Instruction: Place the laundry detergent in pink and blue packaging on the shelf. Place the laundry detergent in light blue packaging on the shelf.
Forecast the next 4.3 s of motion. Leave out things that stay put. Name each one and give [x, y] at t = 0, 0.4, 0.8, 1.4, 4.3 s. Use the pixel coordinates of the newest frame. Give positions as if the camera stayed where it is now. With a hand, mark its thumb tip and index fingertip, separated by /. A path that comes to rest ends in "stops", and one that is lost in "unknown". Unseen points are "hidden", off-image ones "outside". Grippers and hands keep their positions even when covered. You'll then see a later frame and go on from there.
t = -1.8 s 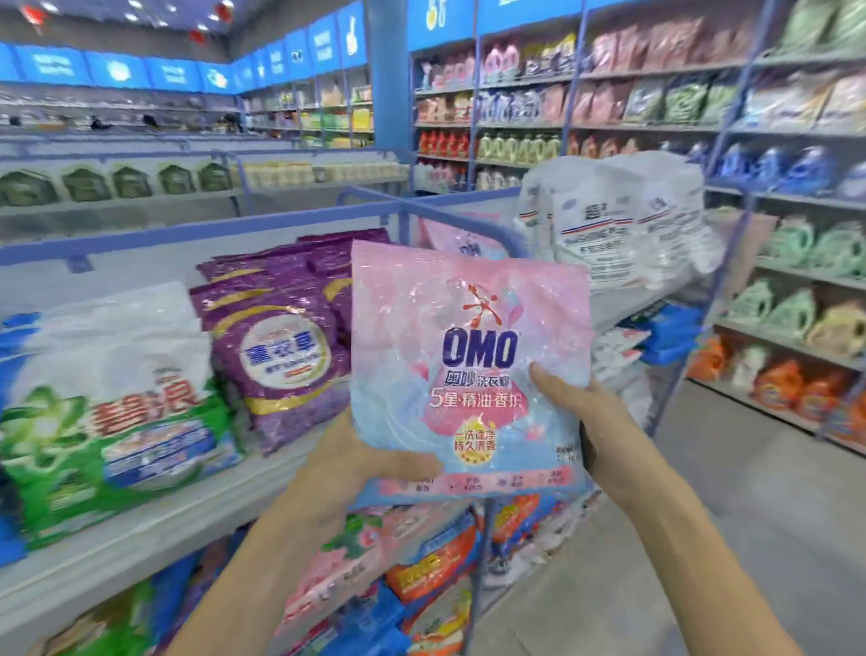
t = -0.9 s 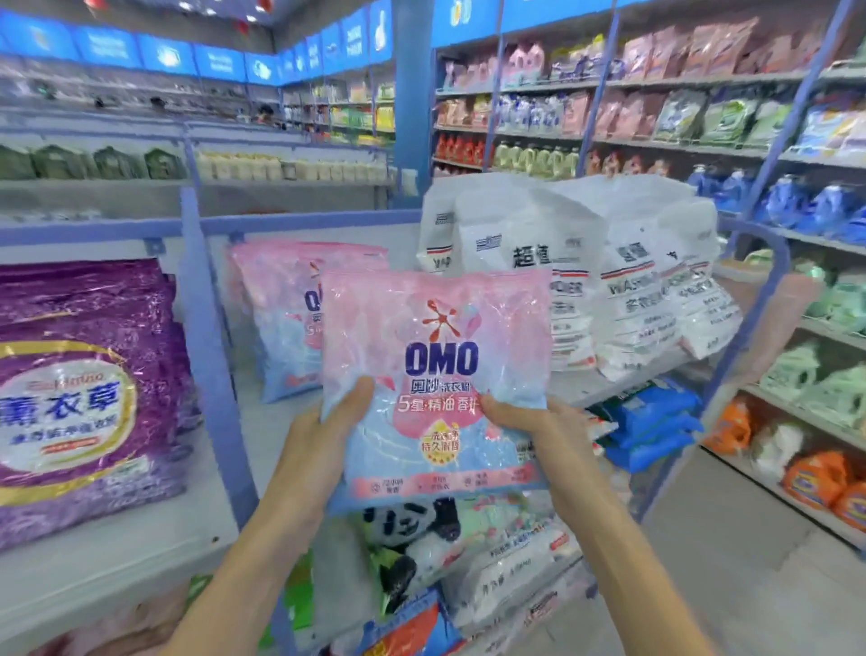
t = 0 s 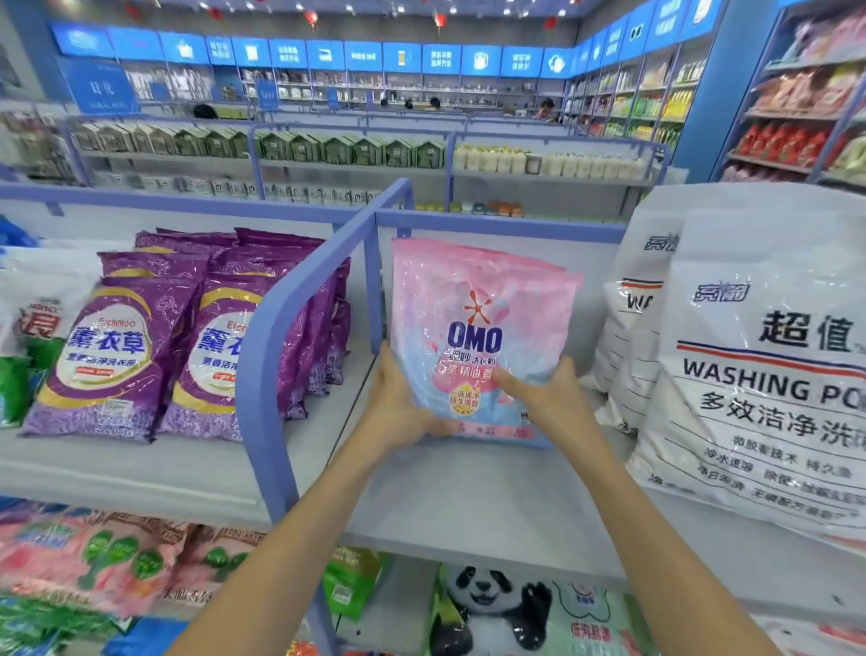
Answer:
pink and blue OMO detergent bag: [480, 349] [471, 344] [460, 349] [451, 371] hidden
pink floral detergent bag: [88, 557] [88, 557] [88, 557] [88, 557] [145, 541]
left hand: [464, 419]/[409, 352] [450, 408]/[415, 348] [435, 430]/[383, 369] [423, 576]/[408, 503] [79, 558]/[108, 529]
right hand: [492, 391]/[531, 360] [482, 435]/[522, 366] [485, 444]/[520, 396] [518, 611]/[549, 556] [170, 553]/[193, 516]

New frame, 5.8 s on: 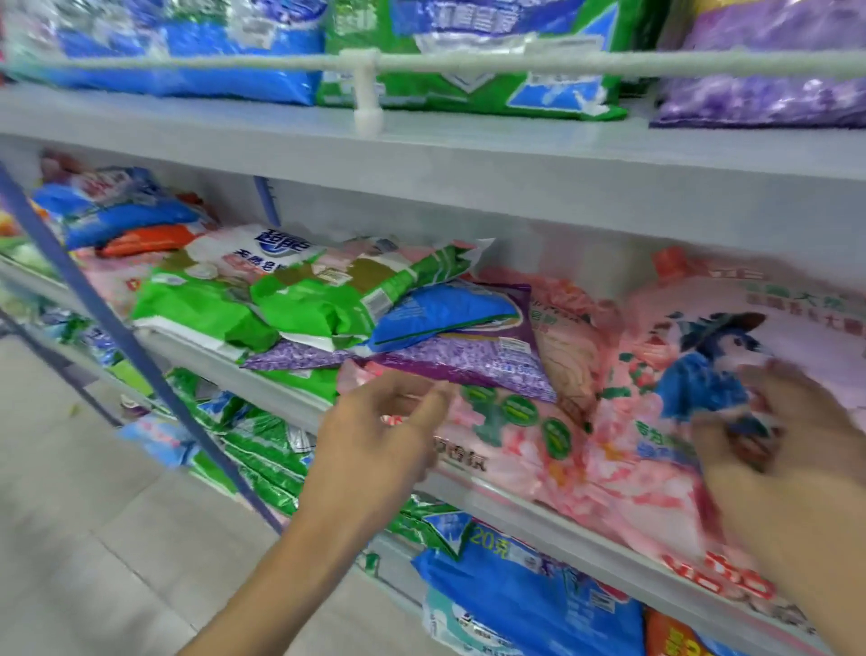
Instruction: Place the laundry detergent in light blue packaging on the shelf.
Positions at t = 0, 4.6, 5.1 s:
pink floral detergent bag: [724, 399] [810, 528] [810, 528]
purple lavender detergent bag: [474, 352] hidden outside

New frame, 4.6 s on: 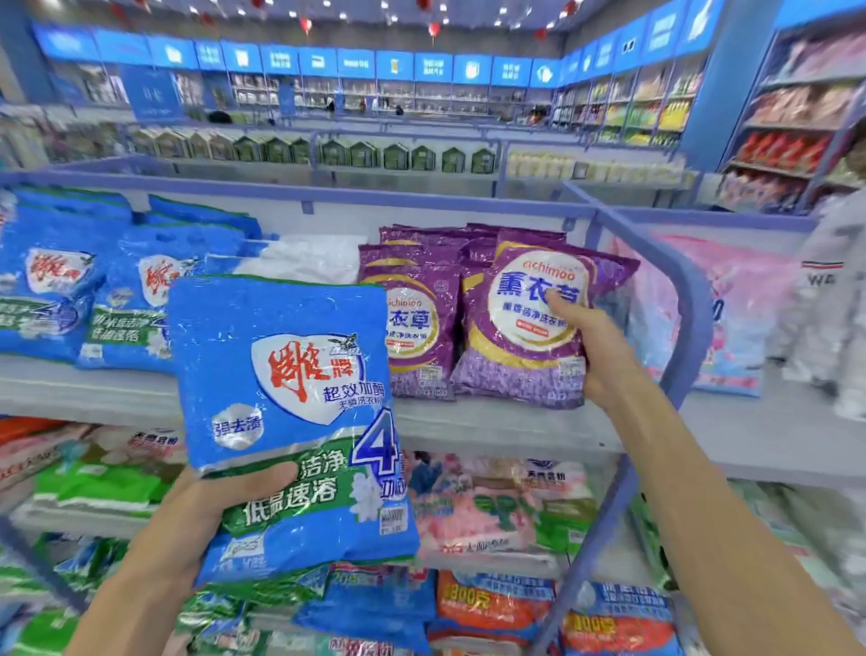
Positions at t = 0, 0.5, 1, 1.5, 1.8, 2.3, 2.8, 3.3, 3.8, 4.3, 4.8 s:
blue Diao detergent bag: hidden hidden [302, 414] [206, 424] [75, 423] outside [15, 285] [17, 290] [6, 291] stops
purple lavender detergent bag: [534, 322] [517, 353] [513, 354] [513, 354] [513, 354] [513, 354] [513, 354] [513, 354] [513, 354] [513, 354] hidden
right hand: [528, 311]/[527, 306] [529, 309]/[540, 308] [353, 401]/[359, 398] [222, 461]/[244, 426] [99, 404]/[115, 393] [7, 309]/[23, 300] [33, 286]/[78, 274] [27, 354]/[55, 276] [4, 341]/[70, 302] outside/[41, 398] [86, 553]/[147, 526]

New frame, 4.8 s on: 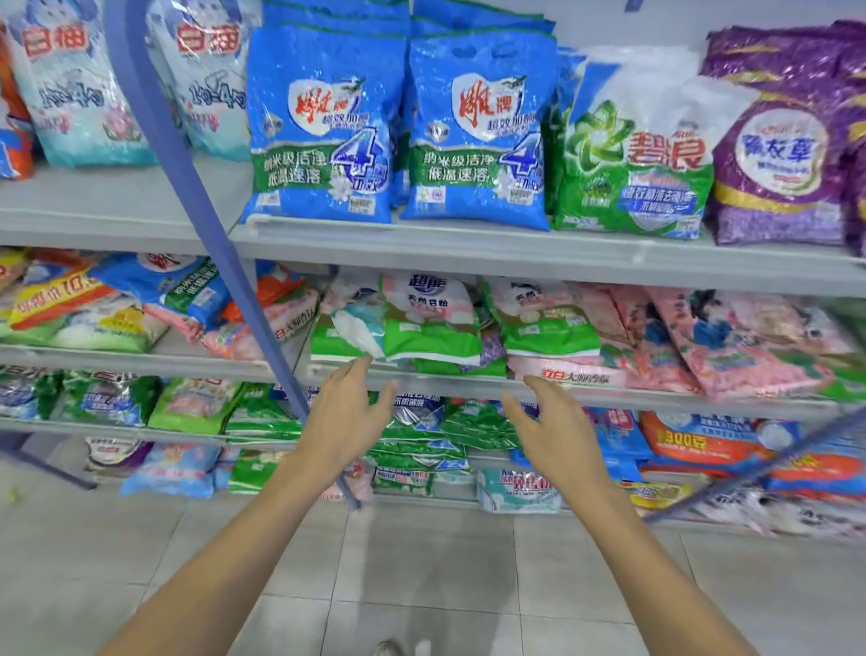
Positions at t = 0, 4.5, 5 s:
light blue White Cat detergent pouch: [359, 325] [326, 443] [332, 433]
green and white soap powder bag: [430, 318] [361, 318] [369, 312]
purple lavender detergent bag: [490, 345] [490, 345] [459, 332]
left hand: [394, 380]/[367, 355] [323, 511]/[321, 505] unknown
right hand: [503, 395]/[522, 374] [377, 345]/[387, 321] [429, 332]/[473, 328]

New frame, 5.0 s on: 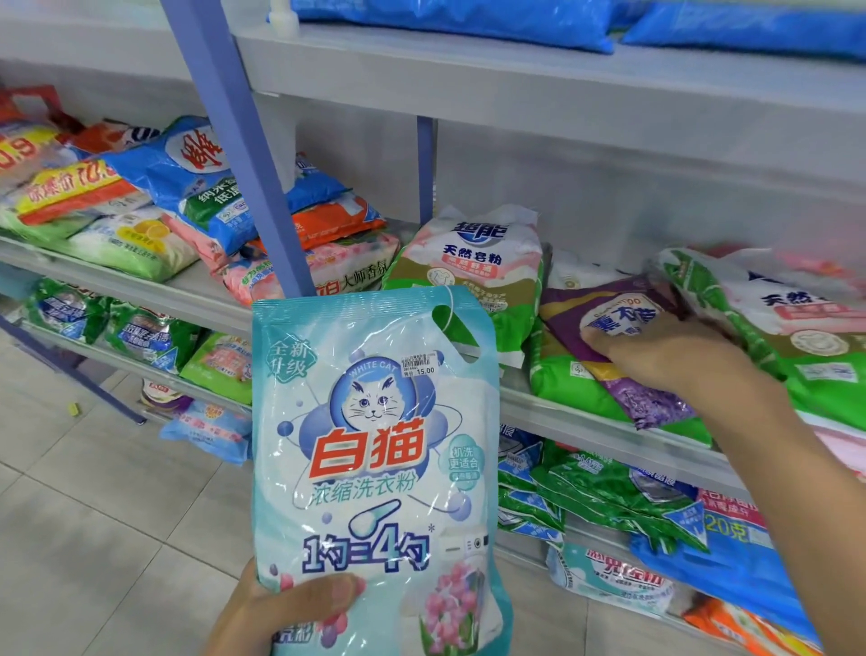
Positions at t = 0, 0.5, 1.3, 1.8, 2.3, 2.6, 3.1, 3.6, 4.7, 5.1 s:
light blue White Cat detergent pouch: [372, 473] [396, 461] [413, 456] [606, 490] hidden hidden hidden hidden hidden hidden
purple lavender detergent bag: [622, 338] [612, 361] [705, 405] outside hidden hidden hidden hidden hidden hidden
right hand: [574, 327]/[646, 336] [577, 344]/[638, 347] [713, 387]/[720, 353] outside unknown

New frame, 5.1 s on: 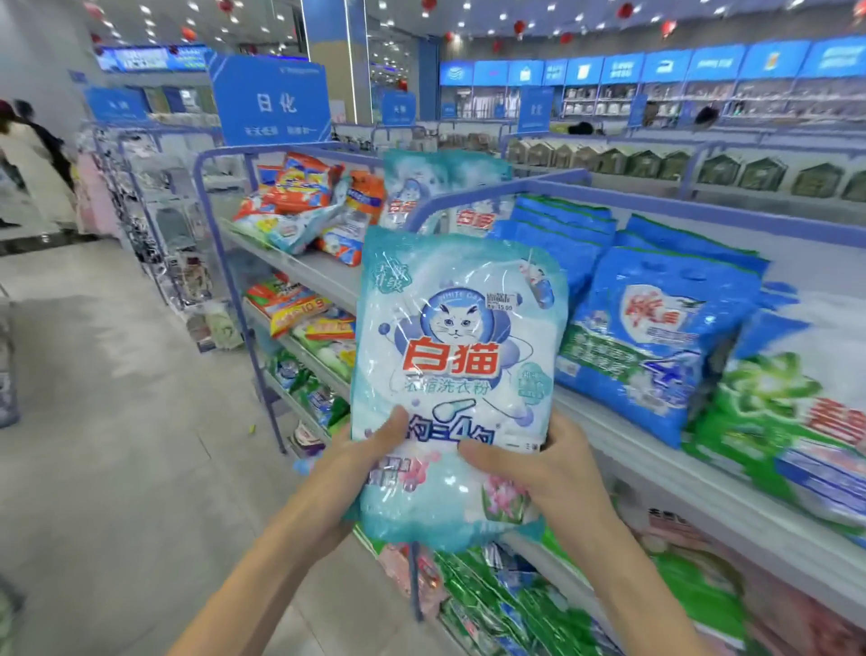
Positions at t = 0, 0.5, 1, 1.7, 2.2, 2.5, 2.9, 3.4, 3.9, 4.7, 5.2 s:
light blue White Cat detergent pouch: [455, 385] [298, 287] [320, 232] [444, 228] [455, 236] stops
light blue White Cat detergent pouch: [309, 226] [309, 226] [309, 226] [309, 226] [309, 226] [309, 226] [309, 226] [309, 226] [309, 226] [311, 218] [341, 209]
left hand: [417, 425]/[426, 414] [251, 292]/[290, 312] [296, 246]/[309, 251] [423, 251]/[427, 236] [422, 280]/[418, 246] [420, 277]/[418, 244] [409, 275]/[413, 244] [364, 274]/[371, 272] [282, 249]/[289, 244] [282, 220]/[291, 223] [302, 216]/[319, 231]
right hand: [463, 474]/[475, 416] [307, 332]/[337, 299] [320, 269]/[341, 247] [425, 247]/[454, 244] [435, 274]/[463, 279] [434, 270]/[468, 286] [433, 272]/[466, 285] [388, 296]/[413, 294] [307, 258]/[327, 259] [282, 230]/[307, 229] [306, 226]/[336, 222]

